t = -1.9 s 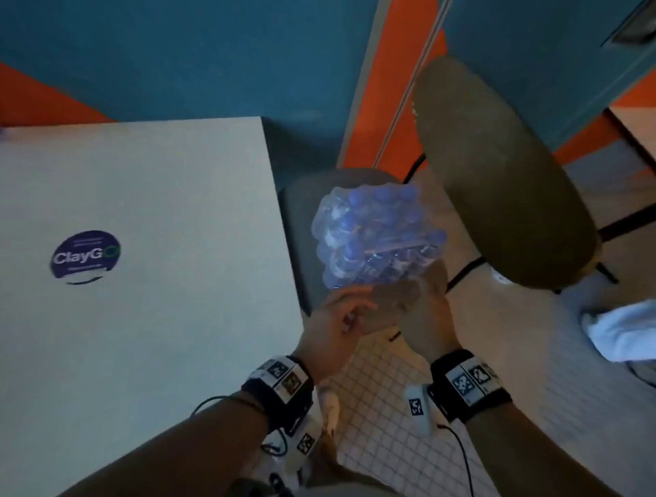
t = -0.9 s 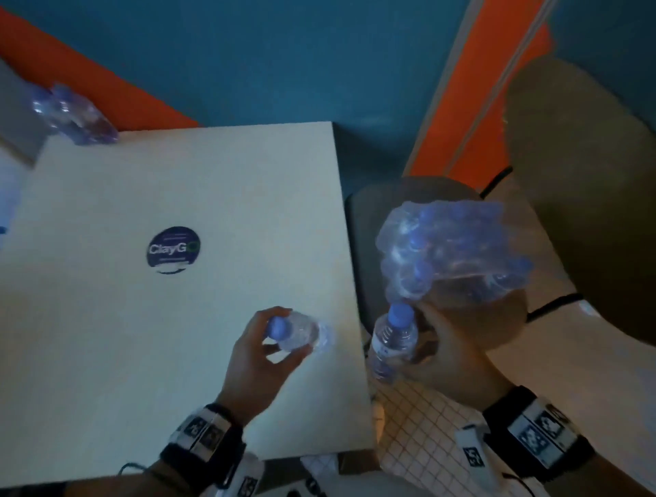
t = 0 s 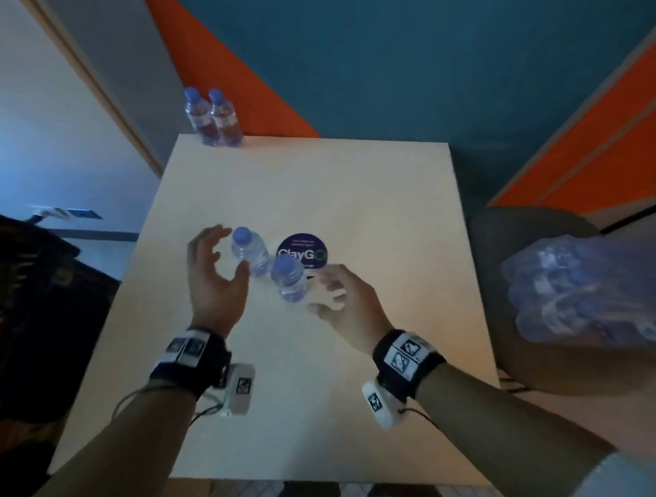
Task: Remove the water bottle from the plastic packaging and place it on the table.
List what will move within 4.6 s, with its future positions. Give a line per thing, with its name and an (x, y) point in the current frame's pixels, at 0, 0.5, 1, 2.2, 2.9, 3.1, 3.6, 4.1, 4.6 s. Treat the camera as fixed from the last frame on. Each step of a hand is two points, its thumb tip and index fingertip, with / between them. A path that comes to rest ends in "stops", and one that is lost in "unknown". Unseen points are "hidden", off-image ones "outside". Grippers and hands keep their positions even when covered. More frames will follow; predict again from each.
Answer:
blue-capped water bottle: (560, 317) (560, 317) (560, 305) (317, 302) (283, 309) stops
blue-capped water bottle: (647, 319) (647, 319) (640, 311) (390, 270) (329, 248) stops
blue-capped water bottle: (563, 277) (563, 277) (563, 277) hidden hidden hidden (565, 282) (569, 298) (497, 362)
blue-capped water bottle: (622, 284) (622, 284) (622, 284) hidden hidden hidden (598, 285) (641, 363) (588, 362)
left hand: (242, 268)/(230, 236) (581, 434)/(597, 415) (580, 325)/(564, 345) (345, 306)/(316, 281) (362, 312)/(341, 302) (504, 356)/(511, 352) (581, 333)/(554, 299) (578, 312)/(555, 291) (505, 388)/(491, 340)
right hand: (312, 309)/(318, 279) (625, 390)/(631, 356) (643, 338)/(640, 316) (389, 285)/(400, 256) (400, 305)/(403, 296) (547, 373)/(548, 367) (582, 298)/(585, 285) (638, 392)/(649, 353) (591, 386)/(595, 340)

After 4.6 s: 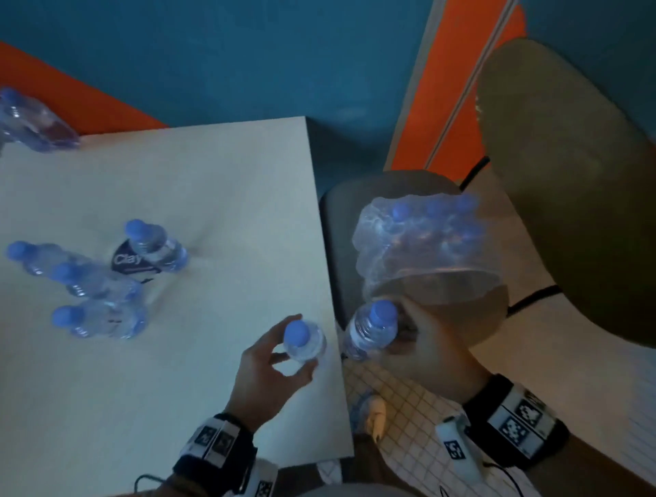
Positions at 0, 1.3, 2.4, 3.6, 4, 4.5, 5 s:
blue-capped water bottle: (303, 341) (152, 283) stops
blue-capped water bottle: (370, 329) (211, 237) stops
blue-capped water bottle: (398, 217) (398, 217) (364, 343) (198, 287) stops
blue-capped water bottle: (461, 240) (461, 240) (430, 347) (246, 260) stops
blue-capped water bottle: (436, 213) (436, 213) (436, 213) (436, 213) (433, 218) (430, 254) (427, 298)
blue-capped water bottle: (463, 209) (463, 209) (463, 209) (463, 209) (464, 197) (457, 226) (451, 255)
left hand: (315, 366)/(302, 320) (427, 333)/(441, 312) (373, 367)/(366, 322) (349, 358)/(361, 342) (424, 247)/(412, 255) unknown
right hand: (371, 353)/(373, 307) (444, 301)/(465, 275) (425, 373)/(428, 319) (402, 333)/(398, 321) (436, 242)/(437, 250) unknown

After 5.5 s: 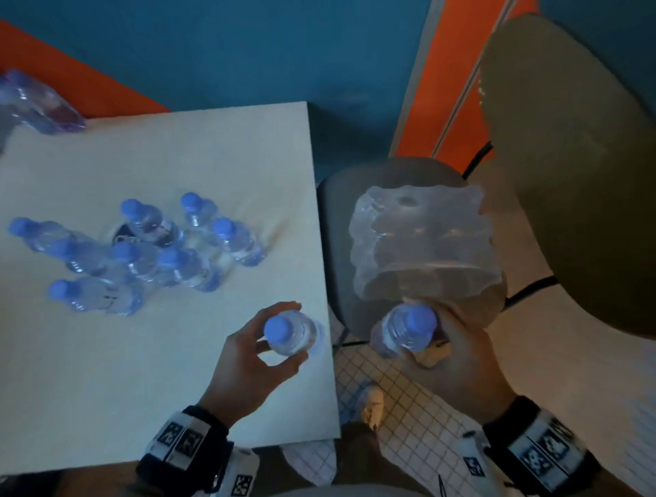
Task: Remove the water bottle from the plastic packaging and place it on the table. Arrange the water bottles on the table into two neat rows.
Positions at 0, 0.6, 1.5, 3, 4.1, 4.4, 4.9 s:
blue-capped water bottle: (43, 237) (43, 237) (45, 239) (5, 119) stops
blue-capped water bottle: (84, 255) (84, 255) (84, 255) hidden (88, 260) outside outside
blue-capped water bottle: (97, 295) (97, 295) (98, 293) (35, 118) stops
blue-capped water bottle: (141, 261) (141, 261) (141, 261) hidden (144, 260) (44, 223) (23, 145)
blue-capped water bottle: (290, 333) (139, 323) (135, 307) stops
blue-capped water bottle: (405, 329) (222, 308) (228, 305) stops
left hand: (303, 358)/(296, 308) (171, 344)/(161, 303) (57, 261)/(47, 220) (12, 126)/outside (91, 277)/(87, 244) (5, 245)/outside outside
right hand: (400, 352)/(408, 303) (206, 326)/(230, 288) (72, 313)/(91, 277) (10, 123)/(18, 100) (127, 279)/(129, 246) (9, 237)/(19, 202) outside/(4, 130)

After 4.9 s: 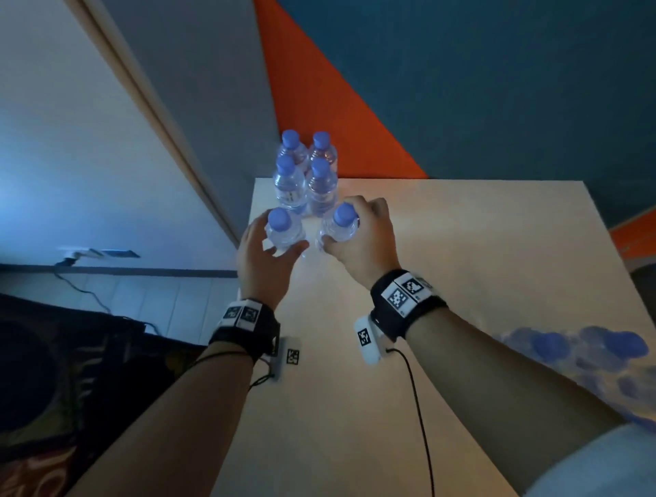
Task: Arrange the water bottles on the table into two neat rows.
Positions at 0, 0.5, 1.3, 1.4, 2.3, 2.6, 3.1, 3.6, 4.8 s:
blue-capped water bottle: (284, 229) (289, 209) hidden hidden (290, 206) stops
blue-capped water bottle: (522, 351) (522, 351) (522, 351) (522, 351) (522, 351) (522, 351) (522, 351) (527, 350) (290, 279)
blue-capped water bottle: (339, 224) (325, 211) hidden hidden (327, 206) stops
blue-capped water bottle: (606, 427) (606, 427) (606, 427) (606, 427) (606, 427) (606, 427) (606, 427) (602, 425) (333, 276)
blue-capped water bottle: outside outside outside outside (286, 289) (285, 241) (294, 239) stops
blue-capped water bottle: outside outside outside outside (356, 310) (331, 246) (330, 240) stops
left hand: (305, 246)/(280, 216) (308, 224)/(284, 192) outside/(584, 469) outside/(581, 464) (306, 310)/(283, 282) (303, 265)/(284, 236) (312, 280)/(285, 260) (562, 371)/(550, 326) (303, 282)/(288, 261)
right hand: (323, 246)/(339, 211) (314, 224)/(330, 192) outside outside (336, 338)/(355, 298) (314, 271)/(331, 245) (374, 308)/(387, 279) (617, 441)/(634, 409) (321, 276)/(334, 262)

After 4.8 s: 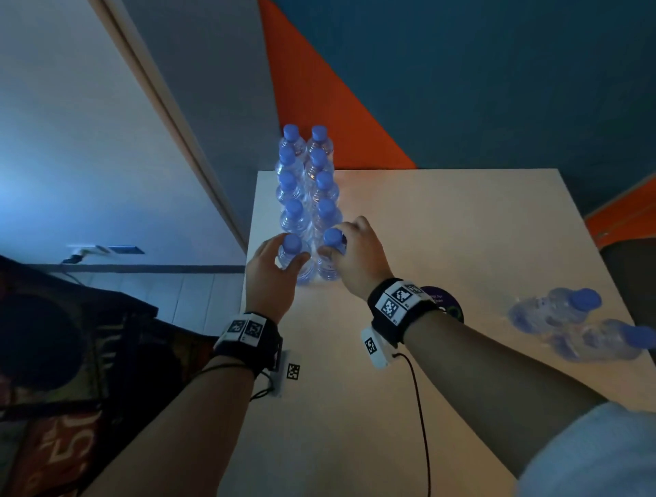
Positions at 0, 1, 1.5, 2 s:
blue-capped water bottle: (554, 310) (578, 309) (420, 327) (305, 298)
blue-capped water bottle: (603, 340) (603, 342) (523, 329) (388, 316)
left hand: (305, 256)/(292, 238) (567, 325)/(596, 307) (432, 345)/(418, 309) (320, 314)/(307, 275)
right hand: (321, 251)/(333, 240) (615, 362)/(604, 325) (523, 352)/(527, 313) (378, 339)/(385, 299)

